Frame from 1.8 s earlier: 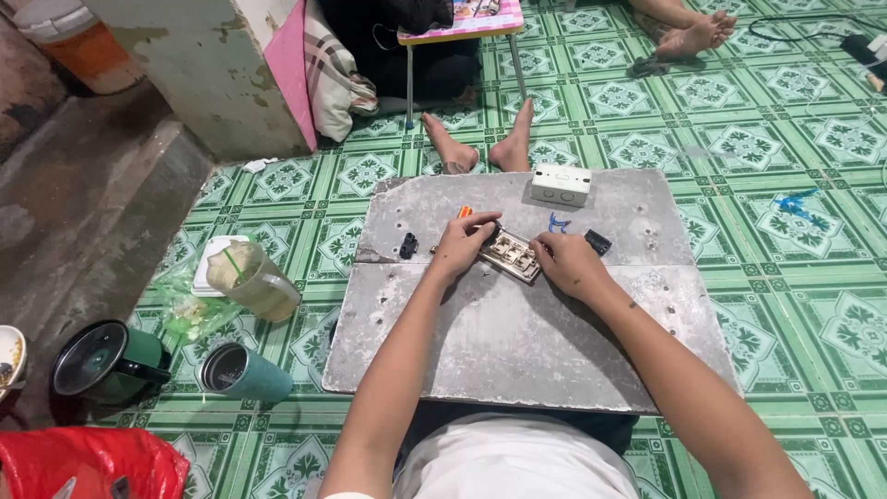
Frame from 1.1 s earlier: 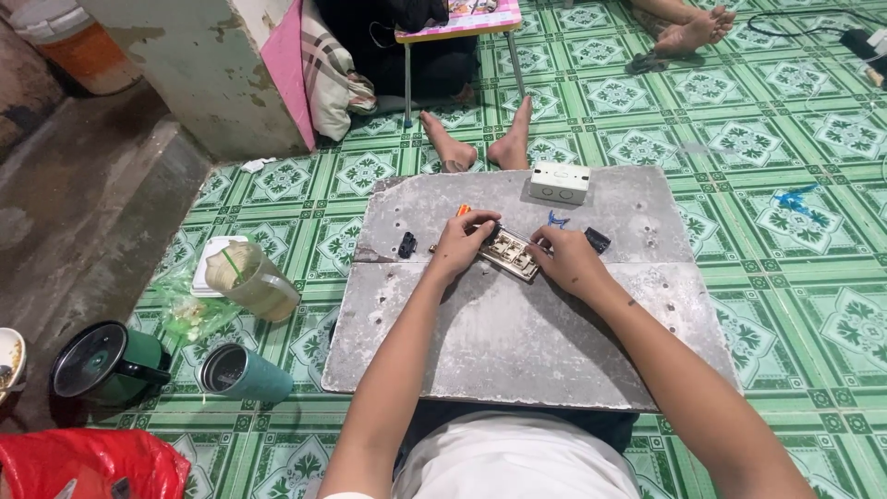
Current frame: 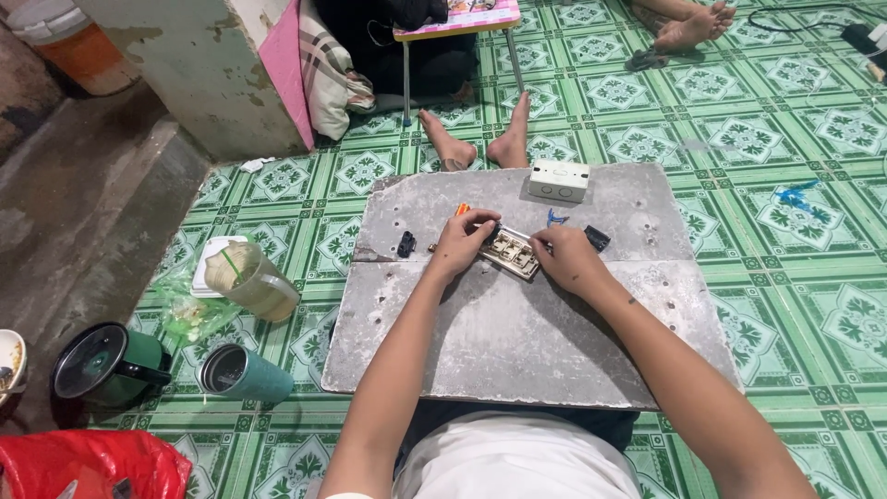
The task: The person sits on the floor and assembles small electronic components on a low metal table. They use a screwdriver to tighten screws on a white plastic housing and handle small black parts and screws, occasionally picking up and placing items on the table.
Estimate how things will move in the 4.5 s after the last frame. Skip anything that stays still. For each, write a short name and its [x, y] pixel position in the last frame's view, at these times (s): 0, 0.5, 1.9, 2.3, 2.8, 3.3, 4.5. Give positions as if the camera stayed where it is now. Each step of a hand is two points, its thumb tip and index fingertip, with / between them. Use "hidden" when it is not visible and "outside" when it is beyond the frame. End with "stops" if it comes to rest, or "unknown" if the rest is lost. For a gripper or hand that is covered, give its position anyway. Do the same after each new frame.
white switch plate housing: [510, 252] [510, 252] [510, 251] [511, 251] [511, 251] [519, 251] [528, 228]
right hand: [537, 242]/[534, 240] [534, 248]/[534, 240] [535, 252]/[533, 238] [538, 246]/[535, 231] [532, 254]/[535, 236] [536, 258]/[554, 245] [553, 244]/[552, 231]

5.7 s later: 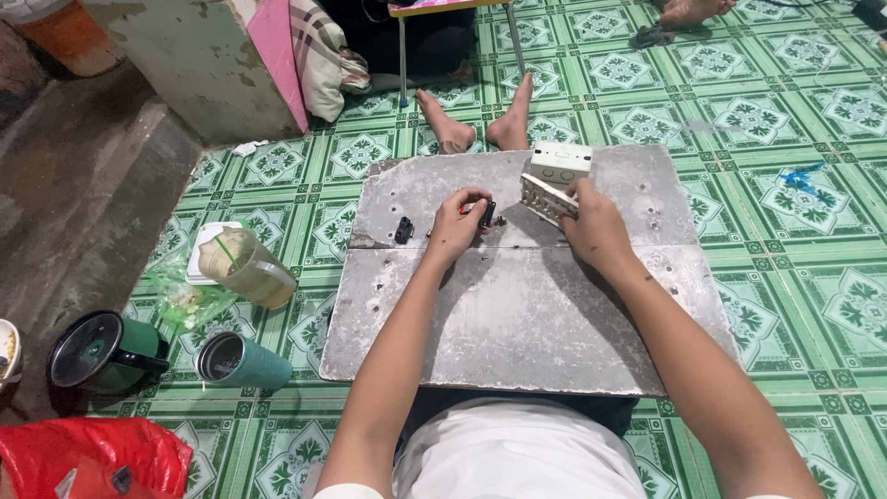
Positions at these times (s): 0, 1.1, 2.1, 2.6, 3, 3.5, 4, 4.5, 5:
white switch plate housing: [549, 200] [543, 208] [516, 236] [543, 210] [538, 215] stops
small thin screwdriver: [554, 195] [547, 199] [525, 224] [552, 196] [554, 204] [529, 223] [518, 235] stops
left hand: [481, 203]/[488, 198] [484, 206]/[490, 200] [483, 206]/[490, 201] [483, 206]/[491, 201] [484, 208]/[491, 202] [490, 210]/[491, 198] [489, 213]/[493, 198] [496, 218]/[493, 202] [499, 219]/[495, 206]
right hand: [562, 217]/[571, 196] [559, 226]/[566, 204] [534, 251]/[539, 231] [562, 228]/[569, 205] [557, 220]/[566, 192] [538, 232]/[533, 223] [531, 241]/[525, 234] stops

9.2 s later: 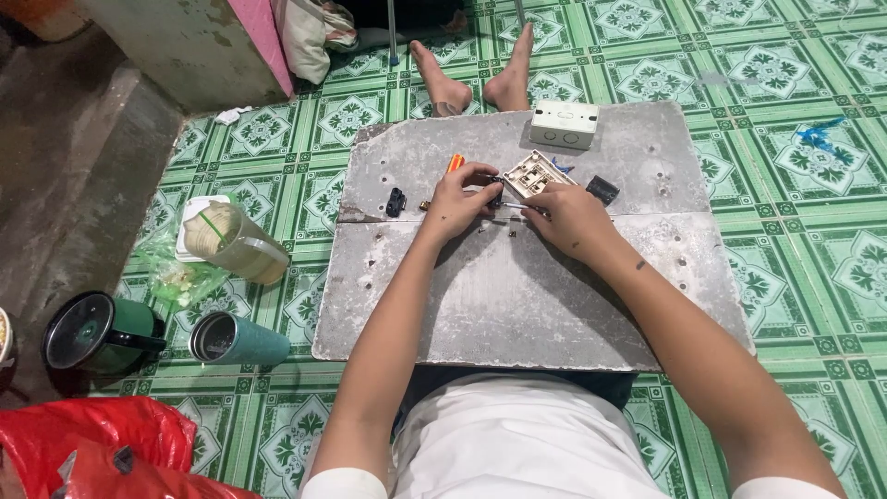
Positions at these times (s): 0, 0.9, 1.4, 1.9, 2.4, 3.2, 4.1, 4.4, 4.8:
black switch module: [495, 191] [493, 188] [493, 189] [494, 188] [493, 187] [493, 187] [474, 174] [471, 176] [469, 179]
left hand: [499, 187]/[494, 172] [499, 186]/[494, 171] [499, 185]/[496, 170] [501, 186]/[496, 170] [500, 186]/[496, 171] [498, 184]/[496, 172] [475, 177]/[481, 163] [471, 183]/[478, 170] [463, 187]/[475, 170]

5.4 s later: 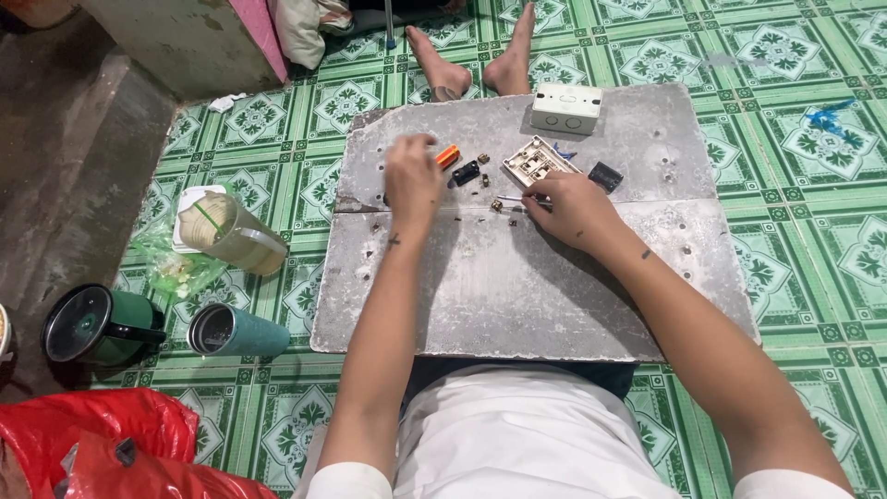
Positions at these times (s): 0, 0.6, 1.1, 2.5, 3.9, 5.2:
black switch module: hidden hidden [449, 164] [434, 193] stops
black switch module: [604, 176] [604, 176] [604, 176] [604, 176] [604, 172] [578, 171]
small thin screwdriver: [523, 200] [523, 202] [522, 205] [522, 208] [602, 176] [573, 174]
left hand: [427, 157]/[434, 143] [397, 166]/[398, 160] [451, 153]/[457, 145] [407, 186]/[404, 189] [416, 206]/[410, 200] [477, 210]/[471, 200]
right hand: [533, 202]/[527, 194] [532, 205]/[528, 197] [532, 204]/[528, 197] [532, 207]/[528, 200] [607, 182]/[605, 162] [581, 183]/[576, 159]

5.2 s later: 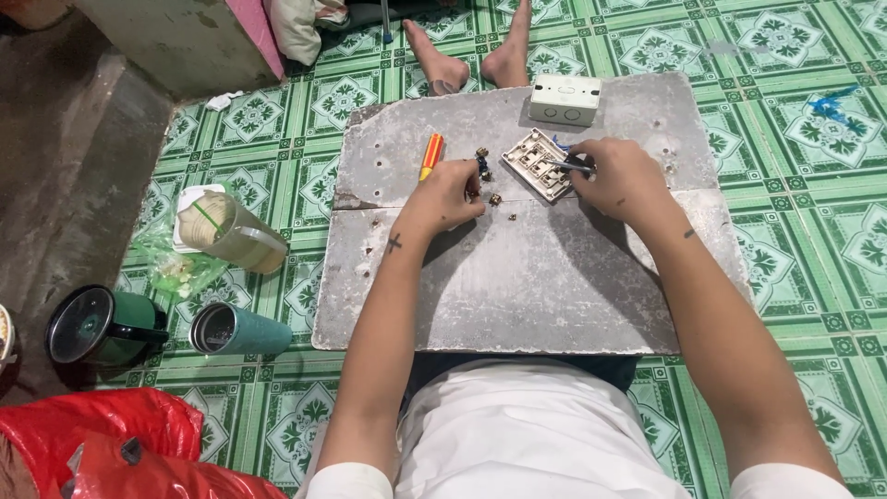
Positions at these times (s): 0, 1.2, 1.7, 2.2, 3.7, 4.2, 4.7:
black switch module: [481, 165] [458, 159] [448, 161] [457, 168] [437, 158] stops
black switch module: [577, 164] [574, 165] [573, 165] [573, 167] [541, 160] [510, 178] [503, 171]
small thin screwdriver: [572, 166] [568, 169] [569, 169] [569, 171] [537, 166] [530, 174] [534, 179]
left hand: [475, 205]/[469, 195] [452, 167]/[451, 155] [444, 170]/[441, 158] [457, 184]/[461, 161] [508, 181]/[512, 153] [505, 169]/[510, 160] [509, 187]/[505, 159]
right hand: [580, 176]/[575, 151] [575, 178]/[571, 157] [575, 179]/[571, 157] [575, 179]/[570, 157] [542, 171]/[534, 144] [532, 174]/[519, 164] [536, 184]/[530, 170]

